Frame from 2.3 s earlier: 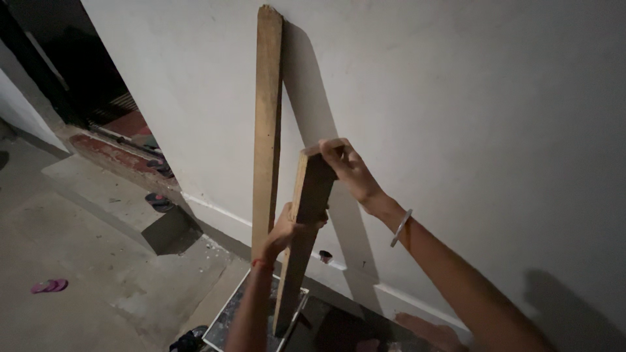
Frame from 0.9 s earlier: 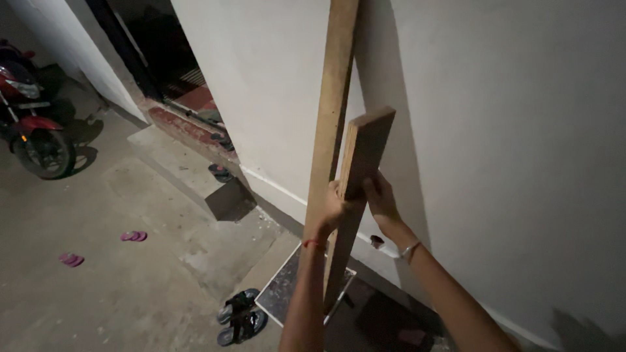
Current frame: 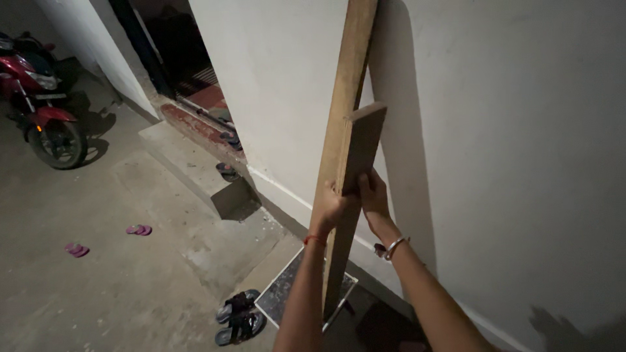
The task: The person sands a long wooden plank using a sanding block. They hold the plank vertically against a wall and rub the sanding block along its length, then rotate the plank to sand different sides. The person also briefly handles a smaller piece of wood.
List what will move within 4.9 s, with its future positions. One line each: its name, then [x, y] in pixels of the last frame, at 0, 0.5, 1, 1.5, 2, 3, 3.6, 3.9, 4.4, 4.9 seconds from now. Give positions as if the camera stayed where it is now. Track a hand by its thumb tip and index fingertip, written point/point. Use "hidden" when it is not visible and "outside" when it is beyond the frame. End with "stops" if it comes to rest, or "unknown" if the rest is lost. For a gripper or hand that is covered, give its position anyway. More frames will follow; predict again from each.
shorter dark plywood strip with printed lettering: [347, 215] [351, 216] [352, 216] [358, 217] [363, 220] [378, 227] [385, 201] [397, 198] [400, 192] [392, 211]
left hand: [356, 197]/[356, 189] [359, 197]/[357, 190] [356, 196]/[358, 189] [364, 200]/[364, 191] [370, 202]/[366, 192] [399, 201]/[401, 200] [393, 173]/[396, 161] [396, 170]/[396, 152] [374, 144]/[374, 145] [375, 165]/[375, 171]
right hand: [362, 173]/[358, 166] [365, 173]/[359, 171] [366, 172]/[363, 164] [372, 173]/[366, 169] [379, 177]/[377, 170] [397, 196]/[401, 180] [396, 276]/[421, 244] [407, 287]/[432, 253] [460, 284]/[468, 256] [468, 307]/[474, 270]

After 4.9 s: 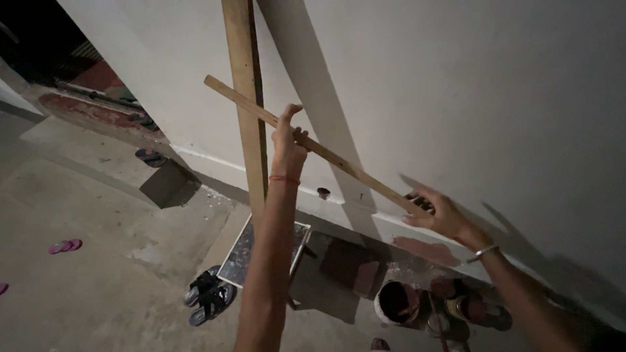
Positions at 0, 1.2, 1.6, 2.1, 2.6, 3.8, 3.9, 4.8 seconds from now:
shorter dark plywood strip with printed lettering: [323, 152] [363, 169] [363, 182] [390, 190] [393, 198] [388, 195] [388, 198] [393, 195]
left hand: [295, 107]/[297, 114] [386, 172]/[380, 168] [366, 172]/[364, 169] [329, 183]/[334, 183] [334, 189]/[335, 186] [322, 192]/[331, 190] [324, 188]/[334, 188] [309, 189]/[321, 187]
right hand: [404, 222]/[405, 188] [399, 211]/[406, 203] [389, 207]/[394, 166] [477, 207]/[521, 203] [461, 178]/[439, 161] [457, 174]/[442, 167] [460, 175]/[443, 173] [457, 180]/[436, 159]

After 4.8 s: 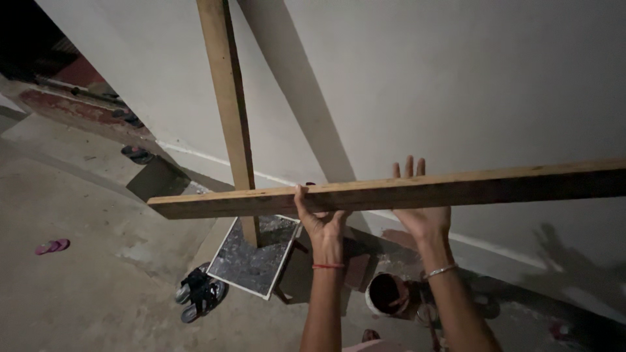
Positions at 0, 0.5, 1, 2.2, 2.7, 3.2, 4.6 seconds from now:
shorter dark plywood strip with printed lettering: [381, 194] [387, 194] [393, 192] [398, 199] [435, 181] [428, 180] [250, 146]
left hand: [298, 189]/[310, 188] [293, 194]/[309, 188] [305, 214]/[312, 210] [296, 197]/[302, 198] [362, 139]/[352, 123] [507, 109]/[518, 38] [262, 52]/[255, 46]
right hand: [443, 178]/[422, 158] [424, 178]/[406, 163] [433, 179]/[400, 166] [457, 178]/[434, 187] [459, 169]/[435, 175] [437, 175]/[416, 182] [348, 135]/[353, 137]

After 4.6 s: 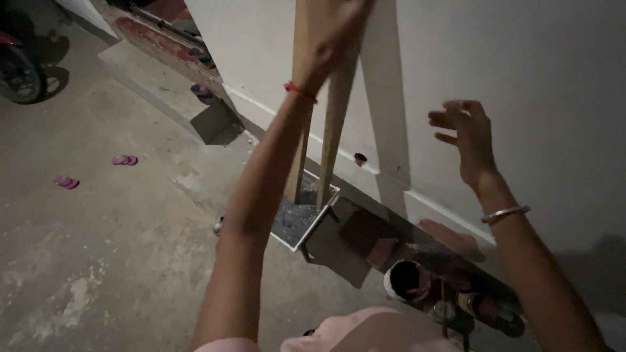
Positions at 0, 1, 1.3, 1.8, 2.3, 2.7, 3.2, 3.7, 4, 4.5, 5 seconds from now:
shorter dark plywood strip with printed lettering: [339, 93] [394, 153] [392, 174] [380, 186] [375, 201] [374, 209] [358, 217] [356, 208] [358, 195] [400, 171] [407, 182]
left hand: outside [453, 168]/[494, 134] [438, 206]/[471, 173] [420, 222]/[443, 183] [416, 232]/[438, 207] [391, 232]/[402, 205] [366, 245]/[348, 249] [376, 221]/[377, 218] [382, 205]/[382, 205] [417, 167]/[425, 167] [422, 169]/[438, 176]
right hand: [447, 100]/[449, 105] [499, 147]/[513, 137] [477, 198]/[483, 186] [444, 206]/[448, 195] [438, 232]/[440, 218] [429, 236]/[427, 233] [405, 252]/[402, 253] [407, 249]/[409, 238] [421, 217]/[419, 213] [454, 158]/[454, 150] [448, 146]/[445, 142]

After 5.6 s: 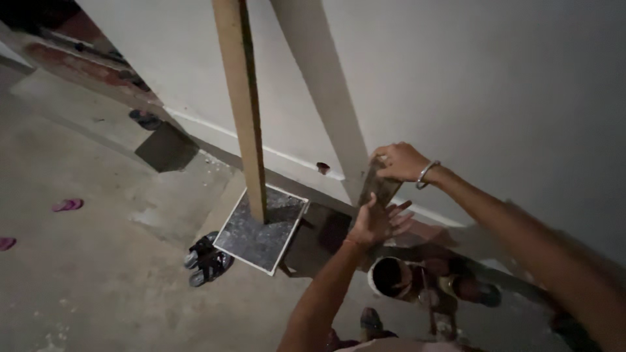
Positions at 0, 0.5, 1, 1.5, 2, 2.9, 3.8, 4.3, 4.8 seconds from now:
shorter dark plywood strip with printed lettering: [372, 198] [370, 200] [379, 200] [385, 203] [390, 192] [373, 180] [366, 190] [358, 196] [350, 195]
left hand: [373, 190]/[401, 199] [372, 202]/[359, 199] [398, 174]/[371, 147] [387, 148]/[374, 138] [390, 140]/[373, 136] [389, 135]/[375, 124] [367, 153]/[346, 130] [256, 95]/[192, 80] [258, 115]/[198, 96]
right hand: [379, 174]/[373, 162] [379, 171]/[375, 150] [384, 147]/[381, 136] [386, 140]/[379, 132] [389, 141]/[380, 127] [392, 156]/[391, 122] [388, 168]/[396, 125] [387, 171]/[391, 125] [386, 167]/[386, 123]

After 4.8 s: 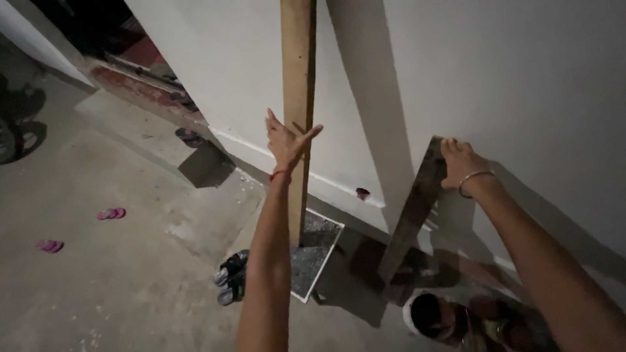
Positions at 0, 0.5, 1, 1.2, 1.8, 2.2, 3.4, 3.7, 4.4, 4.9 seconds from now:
shorter dark plywood strip with printed lettering: [416, 210] [422, 209] [430, 202] stops
long light wooden plank with jagged end: [298, 108] [306, 100] [310, 79] [312, 74] [326, 79] [329, 82] [360, 115] [361, 113] [391, 104] [395, 109]
left hand: [321, 129]/[266, 111] [336, 97]/[281, 70] [335, 67]/[292, 48] [330, 64]/[297, 47] [343, 73]/[314, 54] [344, 76]/[314, 62] [341, 146]/[348, 114] [341, 128]/[335, 85] [386, 83]/[368, 56] [407, 21]/[410, 38]
right hand: [446, 185]/[446, 140] [442, 169]/[448, 134] [431, 169]/[437, 138] [433, 158]/[439, 126] [422, 148]/[430, 117] [417, 138]/[432, 104] outside outside outside outside

